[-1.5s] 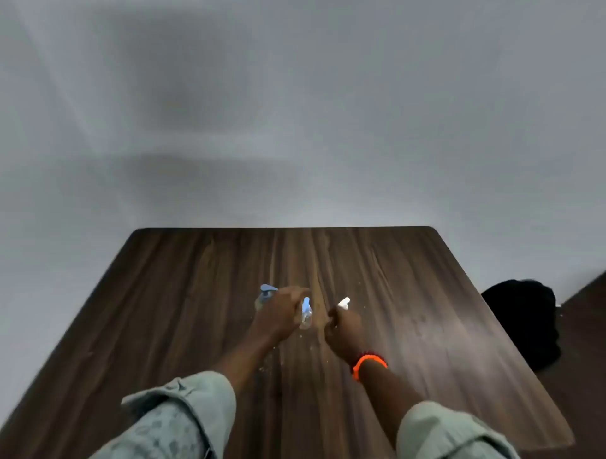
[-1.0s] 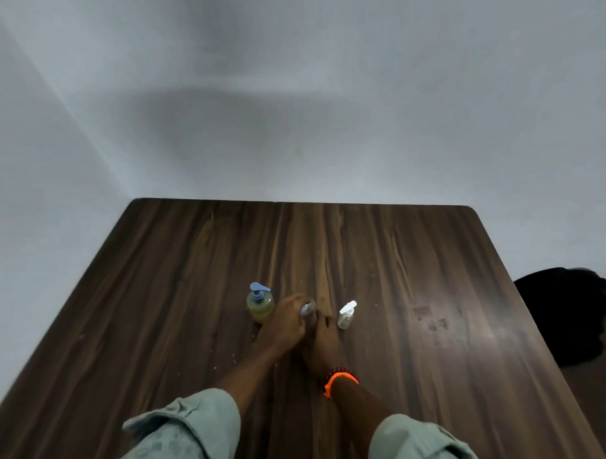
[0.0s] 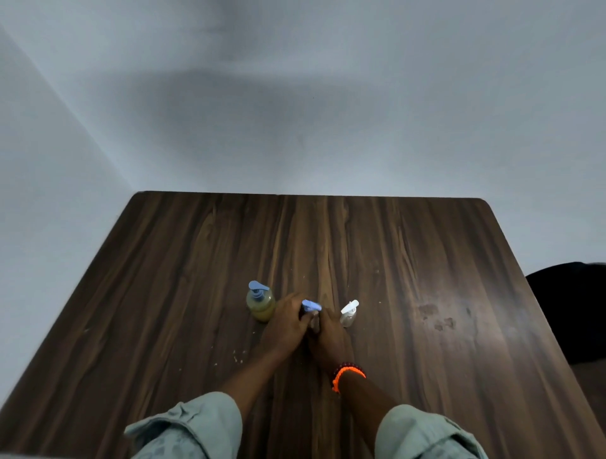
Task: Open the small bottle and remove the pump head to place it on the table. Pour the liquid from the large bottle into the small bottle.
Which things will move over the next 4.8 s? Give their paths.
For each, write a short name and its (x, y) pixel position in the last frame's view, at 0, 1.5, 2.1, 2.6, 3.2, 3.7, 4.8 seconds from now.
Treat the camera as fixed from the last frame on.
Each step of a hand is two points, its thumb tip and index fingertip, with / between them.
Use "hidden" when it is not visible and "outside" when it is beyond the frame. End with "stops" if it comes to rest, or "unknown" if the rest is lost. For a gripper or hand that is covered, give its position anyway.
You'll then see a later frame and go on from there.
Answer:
small clear bottle: (314, 324) (305, 367) (301, 376) (289, 363) (227, 348) (206, 347) (235, 337)
small blue pump head with tube: (312, 307) (251, 333) (231, 369) (226, 371) (194, 373) stops
large pump bottle of yellow liquid: (260, 303) (260, 303) (260, 303) (260, 303) (260, 303) (255, 298) (281, 372)
left hand: (311, 309)/(310, 304) (277, 332)/(270, 324) (258, 369)/(242, 376) (249, 348)/(243, 356) (247, 351)/(235, 341) (229, 352)/(219, 343) (258, 340)/(255, 331)
right hand: (309, 326)/(308, 308) (295, 371)/(305, 354) (292, 378)/(305, 365) (279, 365)/(292, 353) (261, 347)/(269, 324) (235, 302)/(262, 290) (261, 365)/(292, 328)

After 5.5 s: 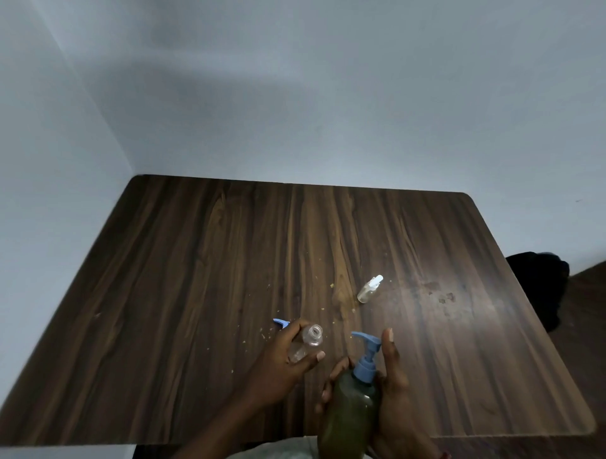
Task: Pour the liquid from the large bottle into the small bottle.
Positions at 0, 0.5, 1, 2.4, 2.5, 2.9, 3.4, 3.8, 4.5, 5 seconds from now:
small clear bottle: (305, 344) (307, 339) (310, 342) (311, 353) (312, 353) (309, 348) (300, 332) (302, 337) (305, 344) (304, 347)
large pump bottle of yellow liquid: (352, 405) (350, 389) (348, 393) (346, 406) (346, 406) (340, 399) (332, 380) (336, 388) (336, 400) (337, 404)
left hand: (324, 350)/(322, 328) (326, 347)/(322, 320) (330, 351)/(325, 321) (335, 360)/(328, 335) (334, 360)/(328, 335) (325, 352)/(322, 329) (321, 342)/(315, 318) (321, 347)/(316, 324) (324, 353)/(319, 329) (324, 358)/(318, 333)
right hand: (365, 343)/(338, 354) (349, 336)/(345, 346) (343, 339)/(333, 353) (343, 348)/(333, 367) (341, 344)/(332, 366) (333, 337)/(324, 358) (320, 318)/(311, 340) (327, 323)/(319, 350) (332, 332)/(317, 366) (332, 336)/(315, 368)

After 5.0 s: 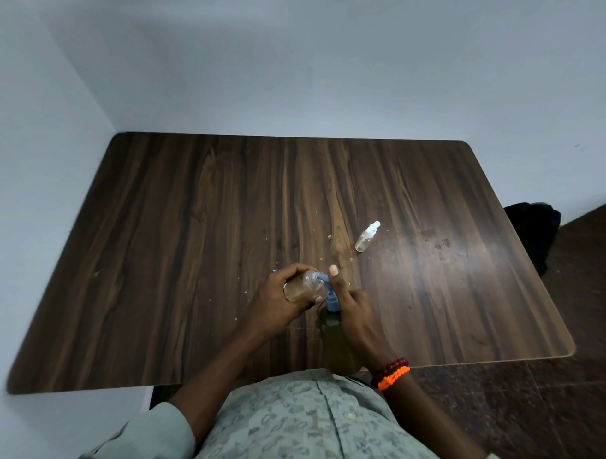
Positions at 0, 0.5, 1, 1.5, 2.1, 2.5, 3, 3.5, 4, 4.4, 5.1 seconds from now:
small clear bottle: (303, 287) (304, 287) (305, 290) (305, 291) (305, 290) (309, 291) (307, 290) (309, 296) (309, 301) (309, 301) (312, 308)
large pump bottle of yellow liquid: (337, 335) (337, 337) (337, 338) (337, 338) (339, 338) (340, 338) (340, 341) (340, 348) (341, 352) (342, 355) (344, 360)
left hand: (323, 296)/(317, 274) (325, 297)/(319, 276) (324, 299)/(319, 277) (323, 301)/(320, 279) (324, 300)/(320, 277) (325, 300)/(322, 278) (325, 300)/(321, 277) (325, 309)/(321, 284) (329, 314)/(325, 289) (327, 315)/(323, 290) (329, 322)/(327, 295)
right hand: (331, 273)/(315, 306) (332, 275)/(318, 307) (333, 276)/(319, 301) (329, 278)/(319, 304) (330, 276)/(316, 308) (331, 274)/(318, 306) (335, 274)/(318, 309) (337, 285)/(320, 305) (337, 289)/(323, 313) (338, 290)/(322, 315) (345, 296)/(327, 309)

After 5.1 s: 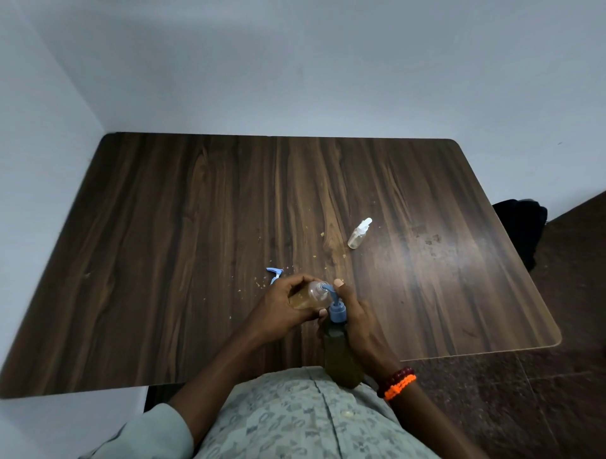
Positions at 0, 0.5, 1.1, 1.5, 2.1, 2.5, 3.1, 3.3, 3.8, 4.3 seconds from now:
small clear bottle: (309, 297) (308, 297) (305, 306) (304, 301) (303, 303) (305, 305) (306, 315) stops
large pump bottle of yellow liquid: (341, 345) (339, 347) (331, 339) (332, 335) (332, 338) (334, 340) (335, 346) (336, 348) (338, 353) (338, 353)
left hand: (326, 310)/(323, 284) (325, 310)/(323, 285) (321, 320)/(320, 295) (320, 316)/(317, 292) (318, 318)/(317, 293) (321, 321)/(319, 296) (321, 332)/(320, 305) stops
right hand: (341, 283)/(323, 298) (337, 288)/(321, 306) (303, 366)/(329, 296) (314, 351)/(327, 287) (313, 351)/(325, 287) (313, 349)/(329, 287) (314, 356)/(326, 307) (314, 358)/(328, 300) (313, 365)/(328, 302) (312, 366)/(328, 305)

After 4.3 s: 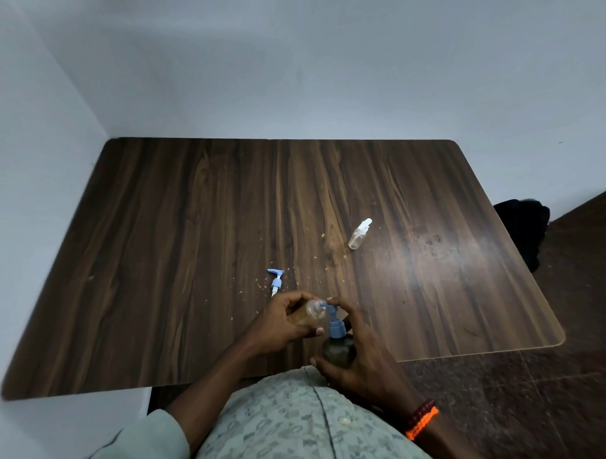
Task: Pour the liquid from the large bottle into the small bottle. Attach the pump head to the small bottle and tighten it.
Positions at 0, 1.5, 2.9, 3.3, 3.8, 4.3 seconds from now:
small clear bottle: (307, 312) (312, 308) (303, 302) (295, 299) (289, 296) (286, 310)
large pump bottle of yellow liquid: (339, 346) (344, 336) (336, 331) (338, 320) (313, 246) (279, 232)
left hand: (325, 329)/(322, 303) (326, 324)/(326, 300) (321, 316)/(319, 292) (312, 311)/(309, 287) (304, 309)/(301, 284) (297, 324)/(295, 299)
right hand: (313, 359)/(329, 299) (319, 345)/(335, 292) (315, 353)/(326, 300) (325, 331)/(320, 297) (309, 258)/(305, 237) (278, 242)/(275, 228)

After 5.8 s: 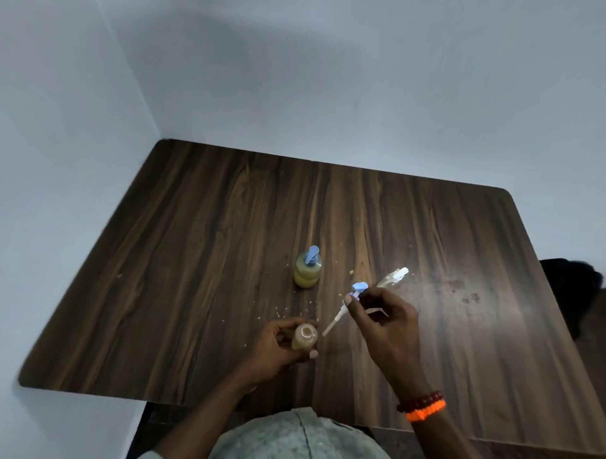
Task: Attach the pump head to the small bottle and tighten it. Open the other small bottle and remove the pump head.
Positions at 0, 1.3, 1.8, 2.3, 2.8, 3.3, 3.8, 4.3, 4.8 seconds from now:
small clear bottle: (304, 337) (319, 349) (323, 349) (326, 352) (329, 342) (350, 291) (344, 275) stops
small blue pump head with tube: (350, 298) (336, 343) (340, 340) (345, 351) (351, 337) (367, 281) (357, 265) stops
left hand: (316, 353)/(314, 323) (339, 361)/(344, 334) (337, 365)/(345, 335) (340, 370)/(349, 340) (349, 351)/(353, 329) (358, 290)/(360, 284) (354, 269)/(357, 268) (353, 323)/(339, 302) (399, 277)/(391, 259)
right hand: (349, 300)/(353, 297) (328, 355)/(344, 321) (330, 356)/(357, 300) (334, 355)/(349, 320) (337, 337)/(348, 329) (358, 281)/(361, 278) (357, 262)/(356, 265) (372, 312)/(381, 309) (395, 283)/(392, 275)

